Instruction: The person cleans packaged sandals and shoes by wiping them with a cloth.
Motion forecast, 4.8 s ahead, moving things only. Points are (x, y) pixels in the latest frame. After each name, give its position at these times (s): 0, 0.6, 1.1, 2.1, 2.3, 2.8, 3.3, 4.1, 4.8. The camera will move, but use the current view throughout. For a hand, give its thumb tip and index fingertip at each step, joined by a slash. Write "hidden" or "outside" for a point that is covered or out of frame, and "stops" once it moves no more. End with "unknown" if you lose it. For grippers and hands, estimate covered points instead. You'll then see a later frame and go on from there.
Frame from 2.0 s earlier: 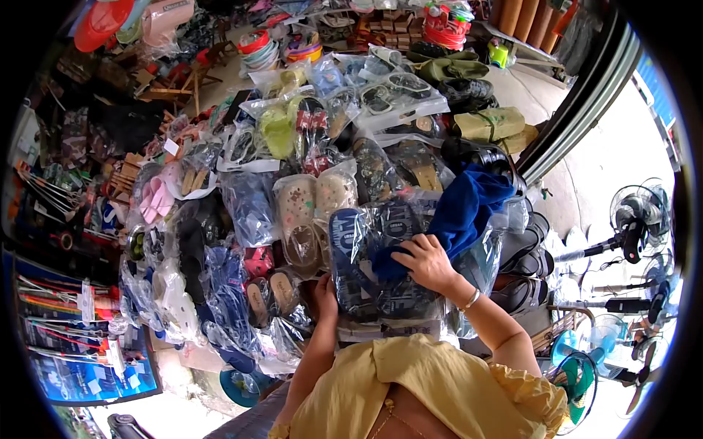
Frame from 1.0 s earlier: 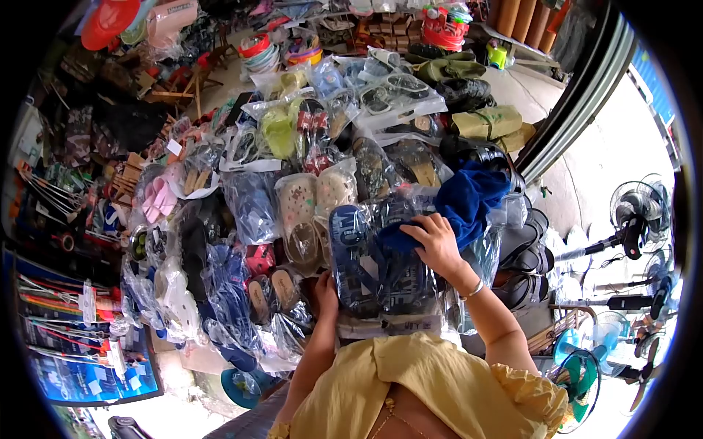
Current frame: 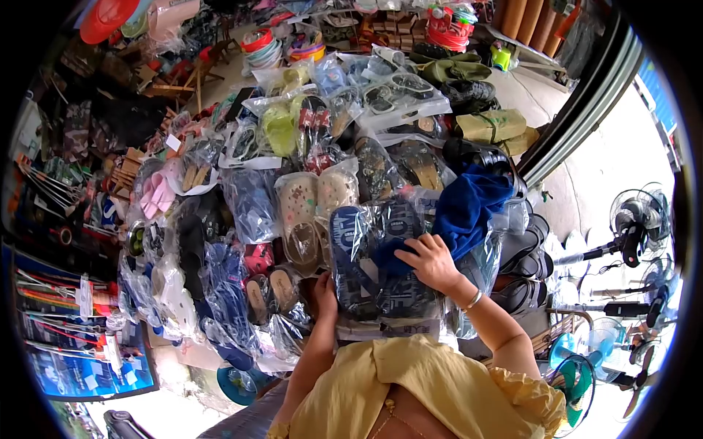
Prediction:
right hand: (415, 263)/(396, 251) (417, 252)/(423, 233) (411, 258)/(423, 240) (408, 252)/(402, 233) (411, 254)/(401, 234) (418, 233)/(414, 210) (405, 260)/(397, 236) (401, 254)/(393, 232) (409, 230)/(404, 207)

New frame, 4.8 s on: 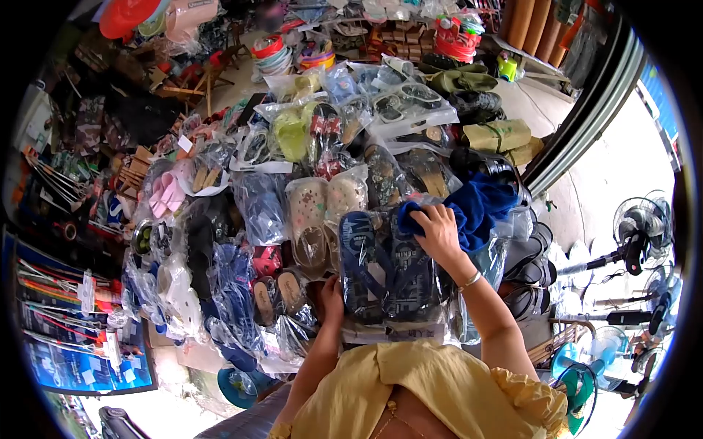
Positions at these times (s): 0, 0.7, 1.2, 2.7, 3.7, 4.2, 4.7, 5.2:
blue cloth: (471, 209) (469, 210) (469, 210) (461, 230) (466, 222) (454, 224) (443, 225) (445, 217)
right hand: (416, 235)/(412, 213) (410, 235)/(409, 216) (414, 243)/(411, 223) (411, 291)/(397, 273) (413, 268)/(405, 247) (392, 269)/(379, 249) (375, 271)/(361, 252) (377, 232)/(369, 212)

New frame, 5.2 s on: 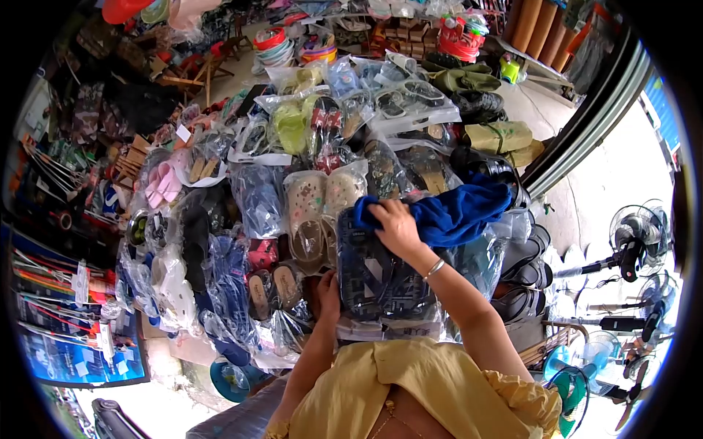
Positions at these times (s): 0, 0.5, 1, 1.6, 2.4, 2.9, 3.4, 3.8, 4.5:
blue cloth: (445, 215) (445, 213) (434, 220) (446, 216) (460, 210) (462, 215) stops
bagged black sandals with tan insoles: (276, 302) (276, 302) (276, 302) (276, 302) (276, 302) (276, 302) (276, 307) (272, 309) (306, 285)
left hand: (336, 274)/(341, 272) (334, 274)/(339, 271) (337, 273)/(341, 271) (336, 272)/(342, 271) (337, 273)/(343, 271) (313, 306)/(304, 290) (288, 304)/(283, 306) (237, 301)/(240, 305) (289, 291)/(273, 277)
right hand: (376, 228)/(369, 207) (372, 233)/(363, 211) (375, 250)/(360, 232) (394, 236)/(384, 214) (425, 240)/(417, 218) (423, 271)/(414, 248) (428, 267)/(419, 243) (440, 263)/(436, 238) (439, 262)/(437, 239)

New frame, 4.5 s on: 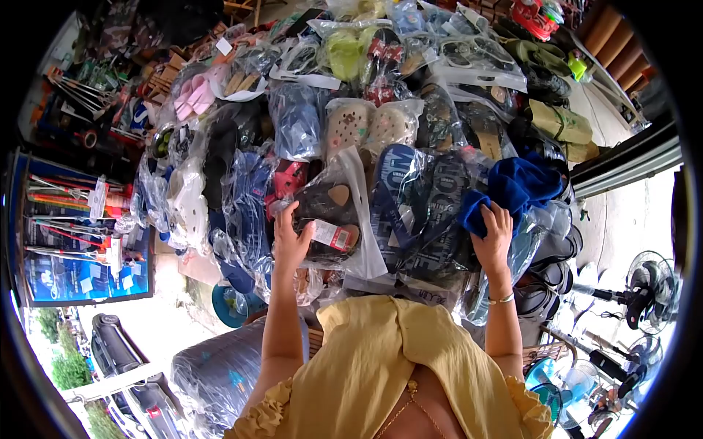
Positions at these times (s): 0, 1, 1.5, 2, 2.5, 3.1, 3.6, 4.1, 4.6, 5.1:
blue cloth: (511, 189) (522, 188) (522, 185) (523, 182) (502, 189) (517, 183) (511, 206) (507, 231) (528, 198) (529, 185)
bagged black sandals with tan insoles: (331, 218) (405, 182) (432, 202) (432, 201) (432, 202) (431, 203) (436, 208) (438, 213) (429, 222) (449, 191)
left hand: (311, 222)/(297, 204) (366, 193)/(366, 192) (412, 237)/(412, 209) (409, 239)/(409, 211) unknown
right hand: (476, 230)/(481, 204) (486, 221)/(501, 204) (489, 203)/(487, 177) (481, 187)/(478, 162) (445, 178)/(431, 161) (472, 177)/(459, 151) (463, 241)/(454, 210) (458, 274)/(445, 250) (491, 237)/(495, 207) (523, 205)/(527, 168)

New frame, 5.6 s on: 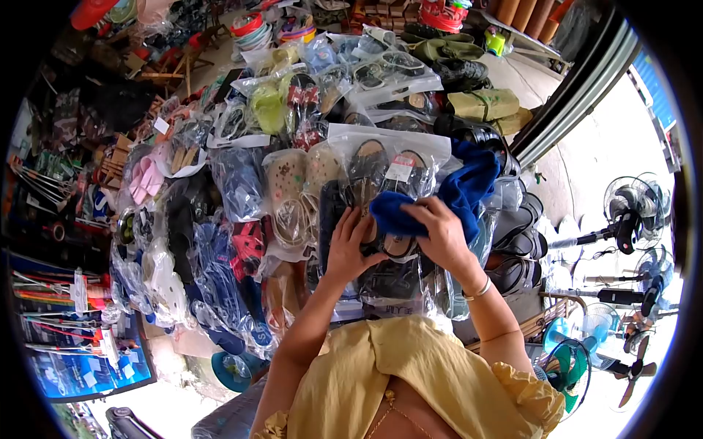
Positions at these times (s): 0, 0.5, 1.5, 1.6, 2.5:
blue cloth: (450, 200) (449, 198) (439, 209) (444, 196) (457, 185)
left hand: (389, 257)/(367, 213) (372, 250)/(348, 218) (367, 251)/(352, 221) stops
right hand: (417, 234)/(405, 209) (397, 233)/(382, 207) (384, 249)/(359, 235) (397, 229)/(380, 209) (427, 221)/(418, 194)

